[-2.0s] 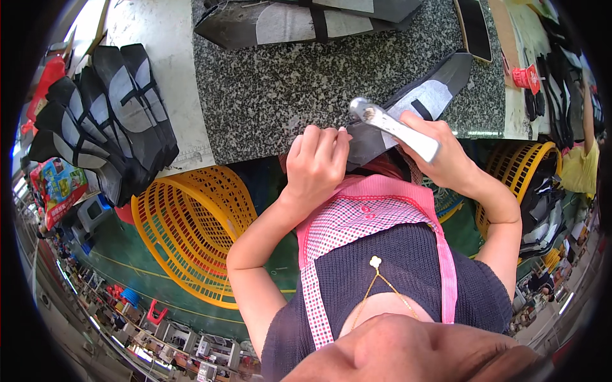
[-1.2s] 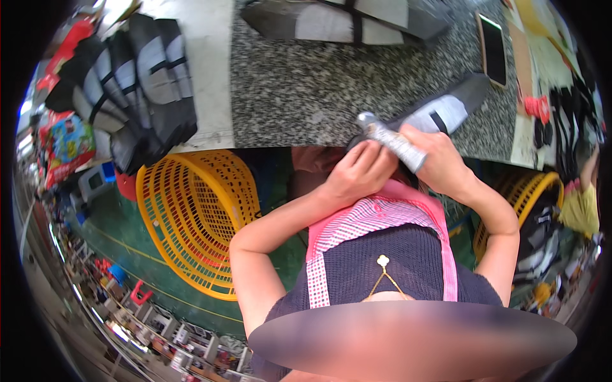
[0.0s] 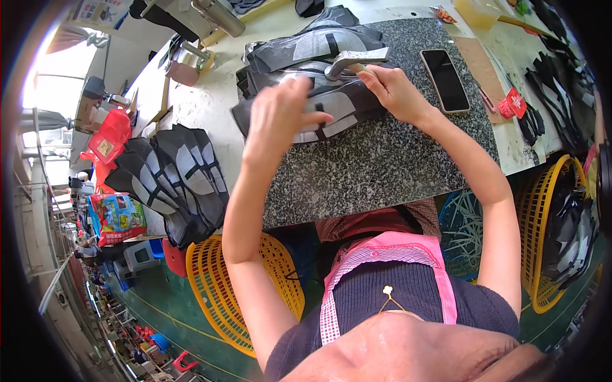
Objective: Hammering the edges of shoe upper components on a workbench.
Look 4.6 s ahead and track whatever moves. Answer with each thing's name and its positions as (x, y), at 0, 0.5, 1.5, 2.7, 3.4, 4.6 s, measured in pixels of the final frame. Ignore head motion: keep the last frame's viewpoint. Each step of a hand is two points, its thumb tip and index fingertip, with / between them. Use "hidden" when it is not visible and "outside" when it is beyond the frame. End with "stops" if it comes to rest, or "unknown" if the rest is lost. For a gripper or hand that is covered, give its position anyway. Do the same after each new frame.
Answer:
metal hammer with wooden handle: (358, 63) (376, 73) (432, 157) (417, 174) stops
black and grey shoe upper piece: (316, 103) (366, 205) (366, 209) (369, 212) (371, 217) (375, 216)
left hand: (328, 116)/(305, 98) (364, 202)/(341, 190) (389, 171)/(393, 164) (384, 180)/(383, 173) (384, 187)/(382, 181) (368, 200)/(373, 192)
right hand: (357, 78)/(366, 85) (378, 88)/(374, 88) (435, 167)/(437, 170) (423, 180)/(427, 176) (422, 180)/(425, 174) (423, 183)/(425, 182)

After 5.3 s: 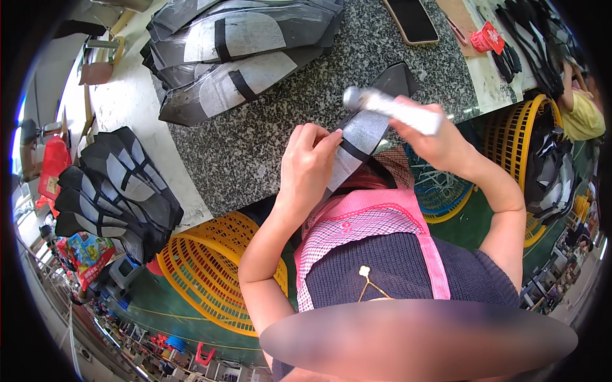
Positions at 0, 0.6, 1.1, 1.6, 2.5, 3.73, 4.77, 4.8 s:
metal hammer with wooden handle: (394, 111) (374, 128) (359, 138) (354, 138) (367, 151) (352, 155) (344, 159) (347, 160)
black and grey shoe upper piece: (356, 148) (351, 150) (346, 154) (337, 160) (365, 125) (350, 132) (355, 129) (355, 127)
left hand: (336, 143)/(340, 133) (336, 146)/(330, 143) (323, 164)/(322, 158) (318, 175)/(315, 169) (326, 157)/(326, 148) (313, 173)/(304, 166) (351, 186)/(349, 165) (350, 186)/(349, 166)
right hand: (389, 124)/(396, 120) (379, 145)/(387, 135) (373, 148)/(379, 140) (363, 150)/(367, 141) (380, 154)/(386, 144) (364, 168)/(365, 159) (351, 163)/(355, 152) (351, 169)/(355, 157)

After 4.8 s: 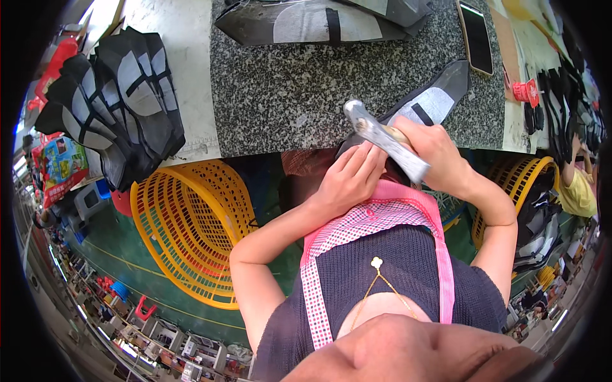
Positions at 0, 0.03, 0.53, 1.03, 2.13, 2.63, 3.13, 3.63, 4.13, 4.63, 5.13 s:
metal hammer with wooden handle: (386, 139) (391, 141) (510, 87) (465, 7) outside outside outside (470, 87) (440, 130) (454, 115) (430, 128)
black and grey shoe upper piece: (413, 115) (413, 113) (225, 20) (98, 89) (98, 89) (98, 89) hidden hidden hidden hidden hidden
black and grey shoe upper piece: hidden hidden hidden hidden outside outside (56, 185) (353, 145) (358, 149) (359, 151) (367, 149)
left hand: (376, 170)/(383, 148) (375, 170)/(382, 150) (188, 143)/(172, 124) (240, 19)/(241, 14) outside outside (55, 171)/(45, 172) (393, 123)/(396, 111) (398, 115)/(400, 106) (395, 114)/(396, 108) (390, 122)/(394, 116)
right hand: (392, 146)/(399, 137) (393, 151)/(398, 141) (511, 95)/(488, 107) (466, 17)/(449, 30) outside/(427, 17) outside outside (468, 102)/(453, 83) (443, 141)/(434, 134) (454, 131)/(450, 129) (441, 137)/(444, 135)

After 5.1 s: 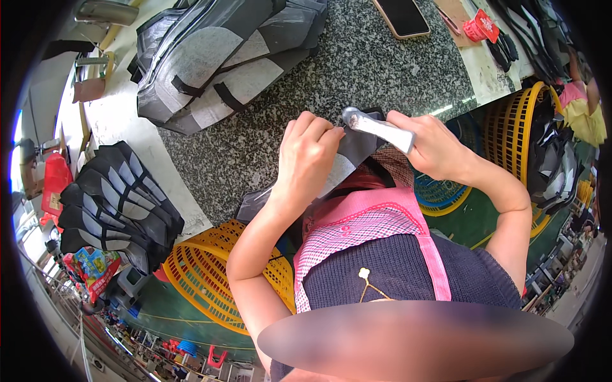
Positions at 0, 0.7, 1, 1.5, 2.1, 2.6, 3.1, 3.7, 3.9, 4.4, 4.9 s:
metal hammer with wooden handle: (379, 129) (372, 136) (367, 149) (370, 133) (389, 98) (375, 134) (363, 122) (350, 166) (387, 107) (367, 142) (357, 151)
black and grey shoe upper piece: (325, 177) (319, 188) (317, 191) (328, 184) (345, 155) (347, 158) (340, 165) (336, 170) (344, 146) (355, 129) (353, 132)
left hand: (339, 140)/(339, 133) (330, 152)/(330, 146) (327, 159)/(326, 152) (328, 159)/(329, 153) (330, 149)/(332, 139) (329, 158)/(335, 139) (327, 162)/(319, 157) (321, 172)/(317, 169) (330, 151)/(325, 150) (331, 157)/(327, 151) (323, 171)/(323, 159)
right hand: (393, 133)/(397, 127) (385, 142)/(388, 133) (383, 150)/(387, 141) (387, 141)/(392, 133) (399, 111)/(400, 108) (388, 139)/(394, 132) (373, 140)/(378, 131) (372, 164)/(368, 157) (385, 135)/(384, 124) (379, 152)/(383, 139) (375, 157)/(379, 146)

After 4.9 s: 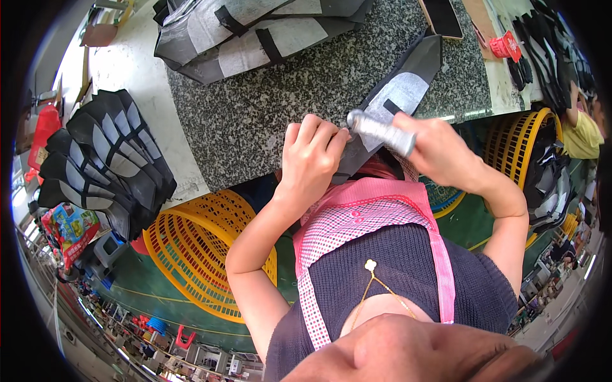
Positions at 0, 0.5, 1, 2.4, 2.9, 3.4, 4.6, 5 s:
metal hammer with wooden handle: (382, 132) (395, 124) (367, 155) (349, 146) (472, 42) outside (436, 64) (411, 110)
black and grey shoe upper piece: (388, 109) (387, 110) (388, 111) (382, 109) (109, 133) (144, 122) stops
black and grey shoe upper piece: (232, 17) (232, 17) (232, 17) (232, 17) (232, 17) outside (314, 143) (320, 149)
left hand: (341, 147)/(344, 135) (338, 149)/(337, 141) (328, 153)/(319, 146) (358, 163)/(361, 146) (148, 175)/(132, 169) outside (359, 109)/(356, 101) (360, 102)/(361, 91)
right hand: (398, 140)/(404, 131) (394, 144)/(399, 134) (384, 159)/(385, 147) (366, 152)/(368, 142) (474, 52)/(454, 66) outside (439, 82)/(412, 63) (416, 122)/(415, 121)

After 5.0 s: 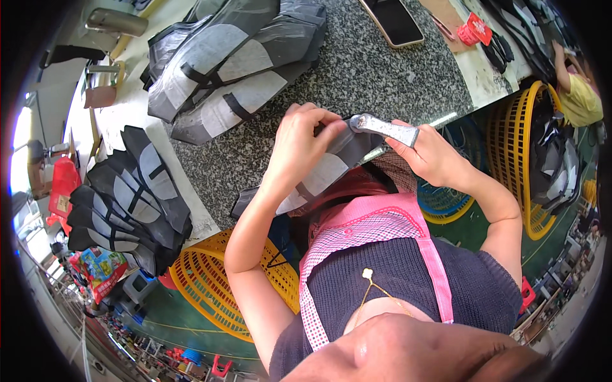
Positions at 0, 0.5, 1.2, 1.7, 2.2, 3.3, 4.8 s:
metal hammer with wooden handle: (384, 129) (371, 121) (370, 123) (366, 137) (367, 130) (384, 106) (358, 140)
black and grey shoe upper piece: (312, 180) (313, 179) (316, 185) (321, 189) (322, 194) (347, 154) (348, 167)
left hand: (337, 131)/(336, 121) (332, 140)/(339, 128) (334, 147)/(336, 138) (331, 151)/(328, 144) (325, 167)/(326, 157) (341, 136)/(335, 127) (318, 176)/(316, 168)
right hand: (390, 141)/(392, 139) (384, 127)/(389, 127) (383, 129)/(388, 125) (378, 142)/(383, 134) (377, 146)/(379, 138) (386, 122)/(391, 117) (367, 156)/(370, 142)

